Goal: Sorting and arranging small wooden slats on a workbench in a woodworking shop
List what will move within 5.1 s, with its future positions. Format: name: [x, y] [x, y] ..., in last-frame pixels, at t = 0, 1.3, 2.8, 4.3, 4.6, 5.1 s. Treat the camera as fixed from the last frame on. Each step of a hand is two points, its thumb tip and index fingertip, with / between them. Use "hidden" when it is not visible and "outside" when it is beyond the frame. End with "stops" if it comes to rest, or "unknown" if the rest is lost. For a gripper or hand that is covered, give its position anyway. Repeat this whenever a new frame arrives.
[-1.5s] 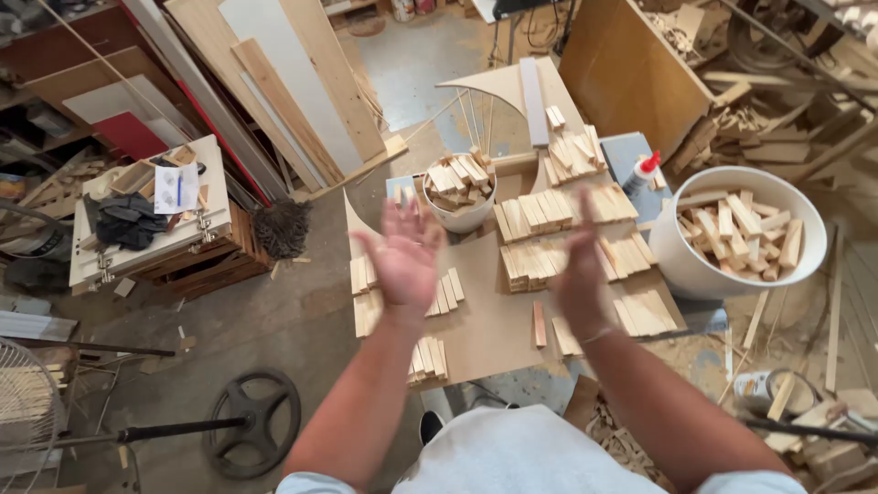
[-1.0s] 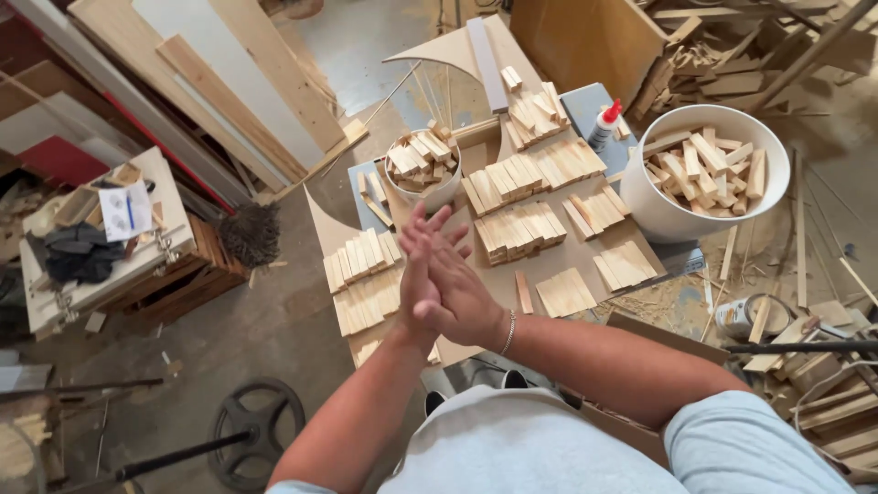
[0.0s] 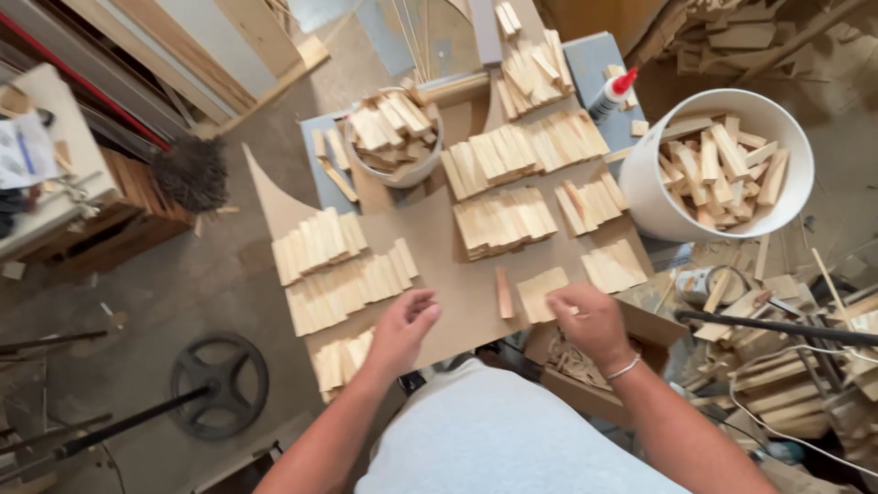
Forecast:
small batch of pale slats: [613, 266] [619, 252] [381, 111] hidden hidden hidden
flat set of pale slats: [543, 294] [543, 294] [543, 294] [543, 294] [543, 294] [506, 302]
left hand: [440, 309]/[433, 291] [487, 324]/[487, 296] [405, 355]/[393, 338] [391, 120]/[384, 92] [476, 258]/[473, 251] [489, 337]/[494, 301]
right hand: [546, 300]/[545, 296] [609, 283]/[640, 247] [385, 139]/[395, 111] [480, 169]/[489, 126] [547, 308]/[572, 265] [497, 344]/[518, 296]

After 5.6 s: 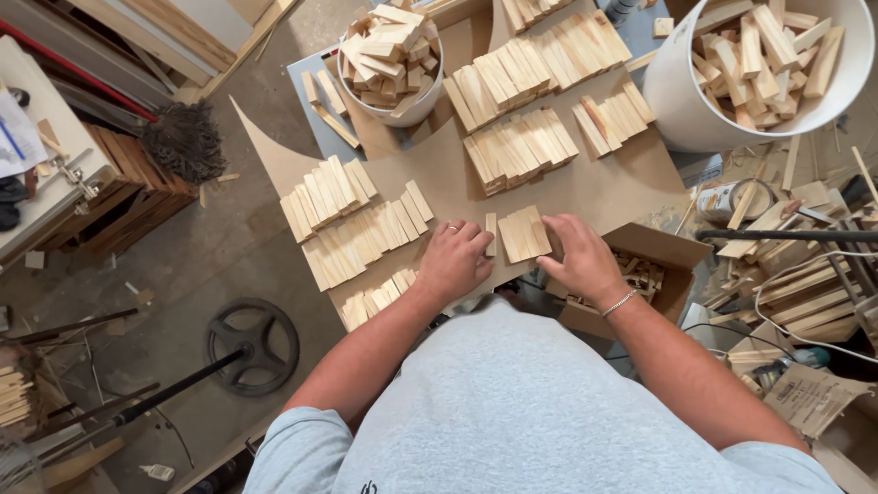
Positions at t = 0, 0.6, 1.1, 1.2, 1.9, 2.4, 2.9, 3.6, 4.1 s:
flat set of pale slats: [524, 235] [514, 231] [514, 231] [514, 231] [514, 231] [512, 234] [425, 99] [378, 46] [372, 39]
single pale slat: [491, 233] [459, 260] [433, 281] [430, 286] [426, 286] [426, 286] hidden hidden hidden
single pale slat: hidden [480, 234] [491, 269] [491, 269] [479, 277] [434, 286] stops
left hand: [490, 266]/[486, 245] [325, 219]/[315, 211] [348, 329]/[329, 312] [347, 332]/[328, 312] [335, 331]/[325, 319] [322, 338]/[316, 331] [320, 337]/[313, 332] [303, 349]/[300, 345] [299, 341]/[297, 336]
right hand: [540, 261]/[544, 218] [486, 273]/[483, 249] [442, 312]/[434, 302] [441, 311]/[428, 294] [485, 300]/[488, 289] [499, 263]/[522, 244] [432, 133]/[445, 109] [380, 57]/[391, 31] [363, 56]/[374, 21]

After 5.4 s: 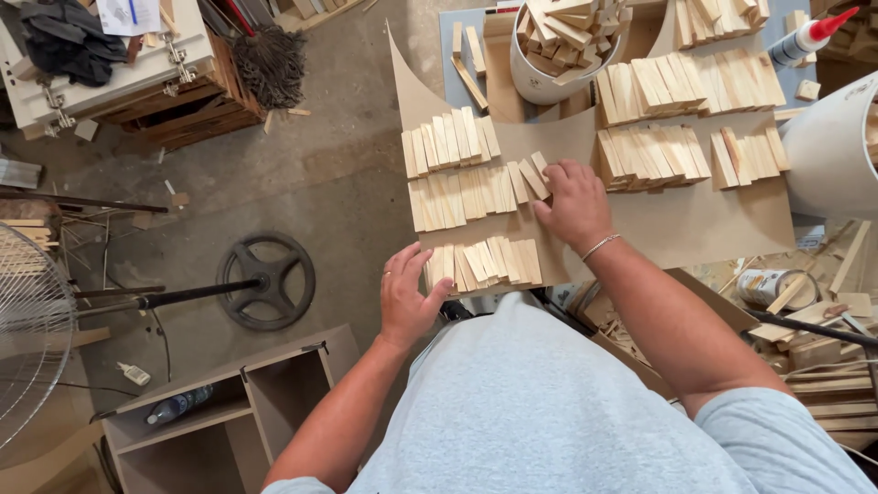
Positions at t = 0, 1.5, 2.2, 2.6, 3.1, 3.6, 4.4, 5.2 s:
pair of pale slats: [536, 174] [562, 152] [568, 165] stops
left hand: [452, 282]/[429, 255] [545, 209]/[536, 166] [501, 218]/[490, 191] [507, 222]/[500, 192] [474, 217]/[464, 190] [472, 218]/[461, 196] [451, 228]/[441, 210] [433, 225]/[420, 208]
right hand: [536, 204]/[548, 175] [570, 165]/[580, 158] [533, 208]/[542, 195] [536, 199]/[532, 177] [529, 207]/[517, 179] [544, 199]/[551, 194] [519, 217]/[524, 198] [513, 219]/[520, 195]

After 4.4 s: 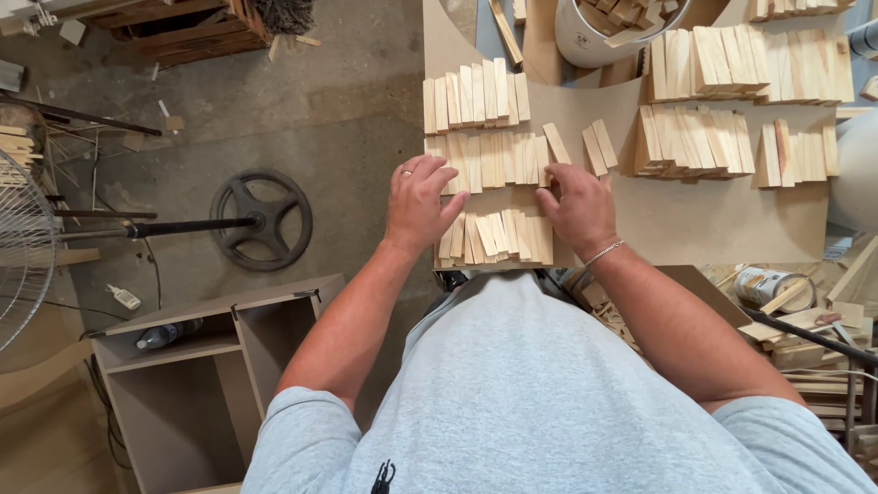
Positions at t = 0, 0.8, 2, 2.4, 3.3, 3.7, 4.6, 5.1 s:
short row of pale slats: [523, 159] [523, 159] [523, 159] [527, 157] [536, 158] [538, 157] outside outside
left hand: [464, 196]/[455, 175] [445, 189]/[433, 169] [434, 179]/[430, 166] [501, 196]/[502, 177] [503, 187]/[505, 180] [499, 187]/[504, 181] [507, 196]/[511, 180] [508, 195]/[511, 180]
right hand: [539, 192]/[547, 172] [531, 193]/[543, 167] [528, 197]/[524, 165] [515, 186]/[535, 161] [531, 187]/[552, 160] [519, 186]/[550, 162] outside outside

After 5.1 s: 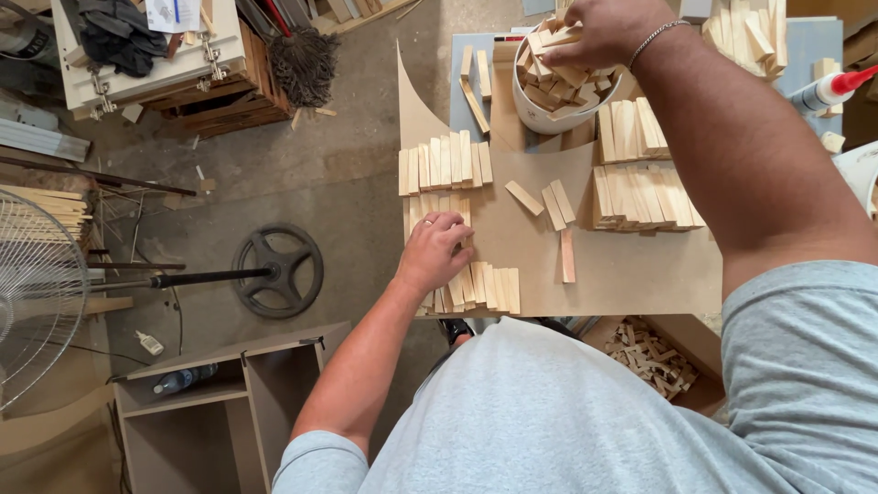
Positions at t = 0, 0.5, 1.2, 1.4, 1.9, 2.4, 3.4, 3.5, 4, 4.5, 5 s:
pair of pale slats: [558, 204] [558, 204] [534, 186] [512, 199] [531, 254] [503, 266] [505, 272] [505, 272] [505, 272] [505, 272] hidden
left hand: [466, 248]/[469, 235] [415, 242]/[419, 234] [373, 277]/[374, 272] [375, 278]/[376, 273] [396, 288]/[386, 260] [449, 313]/[431, 262] [436, 239]/[395, 205] [446, 240]/[402, 206] [453, 237]/[411, 208] [469, 237]/[438, 222] [602, 239]/[581, 217]

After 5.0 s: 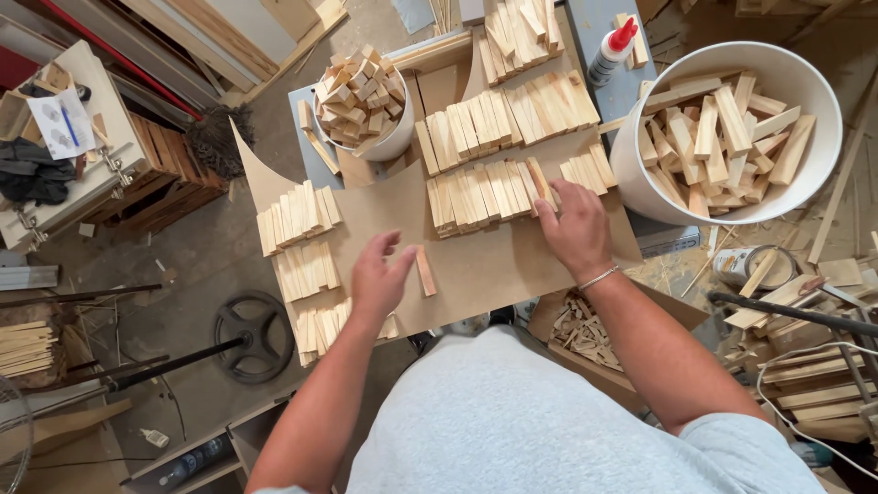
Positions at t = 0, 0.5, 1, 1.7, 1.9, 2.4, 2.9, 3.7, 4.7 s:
few slats with a red streak: [539, 184] [543, 212] [548, 218] hidden hidden hidden hidden hidden hidden
thick stack of pale slats: [480, 196] [493, 210] [495, 216] [494, 215] [494, 216] [488, 219] [478, 226] [510, 318] outside
left hand: [417, 252]/[400, 235] [480, 217]/[441, 207] [492, 220]/[453, 204] [473, 213]/[466, 205] [506, 220]/[486, 218] [509, 205]/[490, 212] [489, 198]/[492, 221] [536, 318]/[529, 320] outside
right hand: [532, 206]/[548, 185] [515, 229]/[547, 198] [519, 227]/[559, 204] [521, 206]/[530, 207] [512, 195]/[516, 206] [496, 196]/[503, 210] [487, 196]/[481, 211] [534, 325]/[525, 307] outside

